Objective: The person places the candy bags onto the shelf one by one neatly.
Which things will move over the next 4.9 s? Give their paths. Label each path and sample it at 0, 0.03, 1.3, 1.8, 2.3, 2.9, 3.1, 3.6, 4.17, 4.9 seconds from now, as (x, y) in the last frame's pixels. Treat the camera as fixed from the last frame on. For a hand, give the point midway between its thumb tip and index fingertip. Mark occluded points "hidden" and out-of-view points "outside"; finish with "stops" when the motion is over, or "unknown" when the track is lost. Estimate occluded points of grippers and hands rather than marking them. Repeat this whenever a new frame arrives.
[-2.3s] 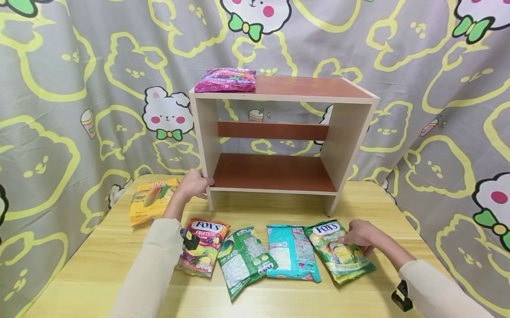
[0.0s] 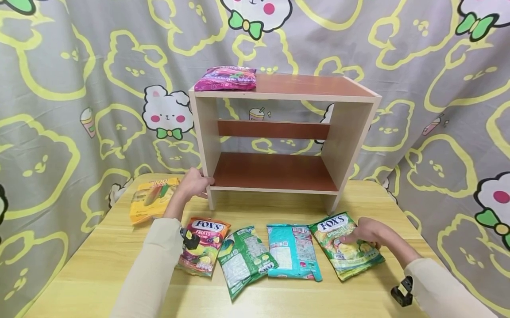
green Fox's Spring Tea candy bag: (346, 246) (346, 246) (347, 244) (347, 243) (346, 241) (338, 229) (334, 222) (321, 193) (315, 156) (313, 91)
right hand: (352, 235) (352, 235) (349, 232) (348, 233) (346, 231) (336, 220) (331, 213) (320, 186) (313, 144) (318, 75)

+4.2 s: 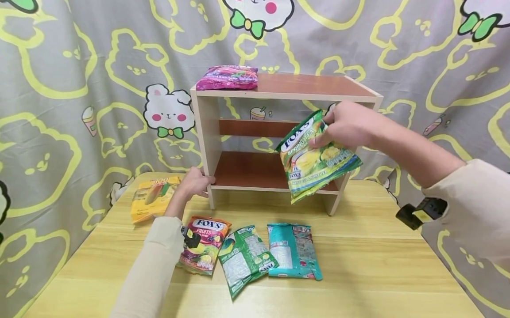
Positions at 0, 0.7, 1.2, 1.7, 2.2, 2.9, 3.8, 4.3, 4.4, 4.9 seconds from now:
green Fox's Spring Tea candy bag: (316, 155) (314, 91) (316, 84) (313, 86) (314, 89) (314, 83) (312, 82) (307, 81) (305, 81) (301, 80)
right hand: (315, 143) (320, 74) (326, 62) (327, 70) (327, 78) (336, 77) (327, 79) (327, 79) (324, 80) (320, 82)

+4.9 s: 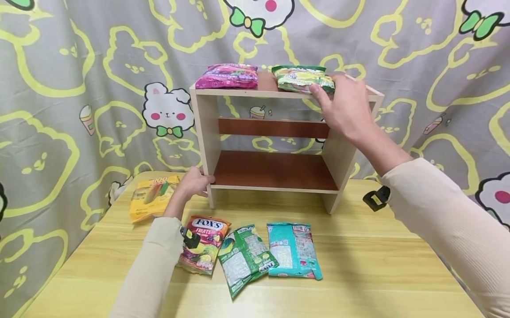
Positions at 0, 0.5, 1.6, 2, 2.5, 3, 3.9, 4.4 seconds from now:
green Fox's Spring Tea candy bag: (302, 79) (302, 79) (290, 75) (286, 74) stops
right hand: (321, 81) (308, 92) (287, 92) (281, 91) (279, 90) stops

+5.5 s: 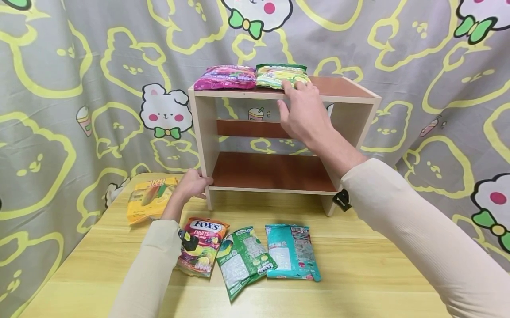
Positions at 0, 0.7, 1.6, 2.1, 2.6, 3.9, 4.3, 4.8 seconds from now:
teal Fox's candy bag: (292, 253) (292, 253) (292, 253) (292, 253) (292, 253) (295, 249) (305, 244) (311, 241)
right hand: (281, 89) (286, 99) (303, 170) (302, 202) (302, 236) (303, 243) (311, 236) (318, 233)

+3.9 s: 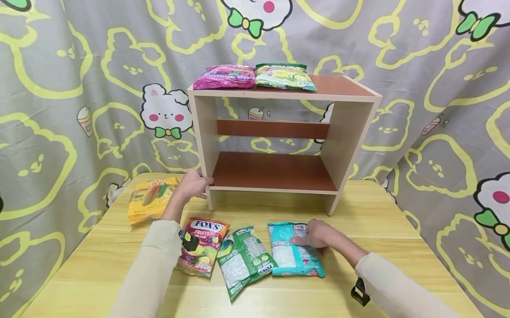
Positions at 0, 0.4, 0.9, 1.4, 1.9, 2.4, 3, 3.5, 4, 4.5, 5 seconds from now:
teal Fox's candy bag: (296, 249) (306, 244) (312, 241) (312, 241) (312, 240) (312, 240) (312, 239) (317, 234) (315, 221) (310, 214) (304, 224)
right hand: (303, 243) (312, 236) (319, 232) (318, 231) (317, 233) (316, 231) (315, 232) (319, 221) (320, 211) (315, 215) (309, 229)

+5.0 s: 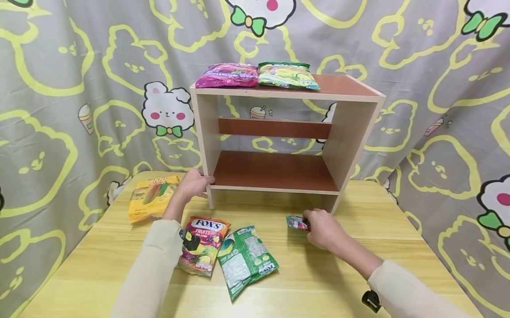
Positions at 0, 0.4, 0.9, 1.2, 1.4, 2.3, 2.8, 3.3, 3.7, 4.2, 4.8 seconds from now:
teal Fox's candy bag: (305, 224) (306, 233) (311, 240) (311, 242) (311, 242) (312, 242) (311, 242) (307, 244) (309, 240) stops
right hand: (311, 230) (308, 240) (304, 248) (303, 249) (302, 245) (305, 240) (304, 242) (305, 241) (308, 238) (313, 236) (308, 234)

